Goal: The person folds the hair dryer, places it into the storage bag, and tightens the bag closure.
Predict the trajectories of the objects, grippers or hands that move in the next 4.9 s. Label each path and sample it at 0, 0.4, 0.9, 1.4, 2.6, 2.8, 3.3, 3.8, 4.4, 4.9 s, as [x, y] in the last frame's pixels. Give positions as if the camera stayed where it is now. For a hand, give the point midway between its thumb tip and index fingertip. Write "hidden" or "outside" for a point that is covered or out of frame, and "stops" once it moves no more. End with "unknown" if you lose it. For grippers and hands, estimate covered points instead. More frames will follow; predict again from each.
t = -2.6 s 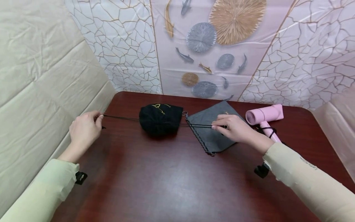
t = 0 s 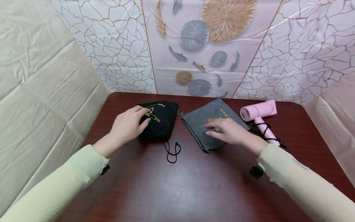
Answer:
pink hair dryer: [260, 118] [260, 118] [260, 118] [261, 118] [260, 119] [259, 120] [261, 120] [261, 120] [252, 119] [216, 130]
left hand: [154, 115] [165, 119] [178, 128] [186, 136] [191, 145] [190, 146] [190, 147] [189, 146] [187, 145] [179, 144]
right hand: [209, 130] [235, 124] [261, 126] [262, 127] [265, 129] [266, 128] [269, 128] [271, 129] [264, 128] [231, 136]

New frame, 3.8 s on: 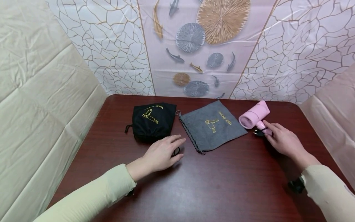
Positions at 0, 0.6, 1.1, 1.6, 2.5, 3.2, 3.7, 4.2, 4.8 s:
pink hair dryer: [257, 120] [247, 118] [213, 129] [189, 146] [187, 158] [191, 159] [193, 160] [198, 169] [203, 171]
left hand: [188, 147] [186, 145] [178, 145] [170, 151] [173, 156] [184, 153] [189, 154] [192, 166] [199, 172]
right hand: [267, 128] [261, 128] [229, 136] [207, 151] [205, 163] [216, 159] [222, 155] [224, 148] [226, 146]

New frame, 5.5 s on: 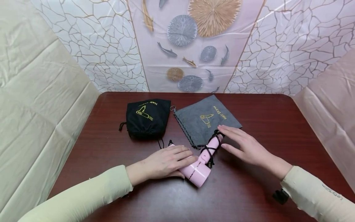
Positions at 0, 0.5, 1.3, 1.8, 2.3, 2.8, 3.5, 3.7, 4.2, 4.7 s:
pink hair dryer: [199, 166] [197, 160] [195, 158] [195, 160] [194, 159] [194, 158] [195, 162] [195, 162] stops
left hand: [194, 168] [194, 162] [192, 160] [192, 162] [190, 161] [190, 160] [193, 162] [191, 163] stops
right hand: [224, 137] [221, 129] [216, 128] [213, 125] [207, 124] [206, 122] [198, 125] [197, 130] [193, 129] [187, 132]

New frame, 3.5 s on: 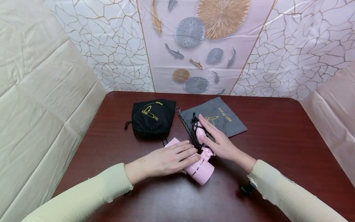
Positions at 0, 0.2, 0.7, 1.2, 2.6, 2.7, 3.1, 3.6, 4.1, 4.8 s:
pink hair dryer: [200, 163] [199, 163] [198, 162] [197, 161] [184, 165] [184, 166] [184, 164] [182, 159] [180, 155] [179, 152]
left hand: [197, 163] [196, 163] [195, 162] [195, 161] [186, 168] [186, 169] [186, 167] [182, 160] [177, 155] [188, 164]
right hand: [203, 127] [202, 131] [198, 130] [192, 133] [196, 126] [196, 127] [195, 130] [204, 133] [200, 130] [200, 130]

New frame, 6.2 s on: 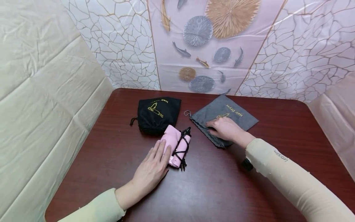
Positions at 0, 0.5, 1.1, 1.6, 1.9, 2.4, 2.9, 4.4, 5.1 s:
pink hair dryer: [175, 147] [179, 148] [201, 144] [205, 139] [203, 137] [202, 134] [202, 134] [198, 137] [193, 136]
gray drawstring bag: [224, 118] [223, 118] [221, 118] [221, 118] [218, 118] [217, 118] [217, 119] [216, 122] [214, 123]
left hand: [172, 157] [176, 156] [196, 150] [201, 143] [200, 139] [199, 135] [200, 132] [197, 135] [190, 135]
right hand: [211, 128] [214, 121] [219, 116] [219, 120] [219, 121] [216, 124] [214, 127] [210, 130] [206, 129]

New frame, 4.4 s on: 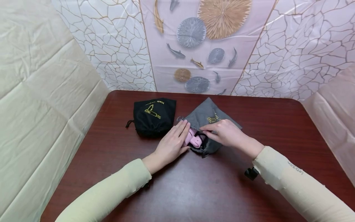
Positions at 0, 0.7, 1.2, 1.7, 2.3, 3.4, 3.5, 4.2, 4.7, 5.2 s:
left hand: [192, 136] [186, 136] [190, 134] [196, 132] [190, 132] [198, 129] [200, 130] [189, 133] [188, 135] [186, 136]
right hand: [206, 131] [202, 129] [202, 125] [201, 124] [202, 127] [204, 130] [205, 130] [207, 129] [210, 134] [230, 148]

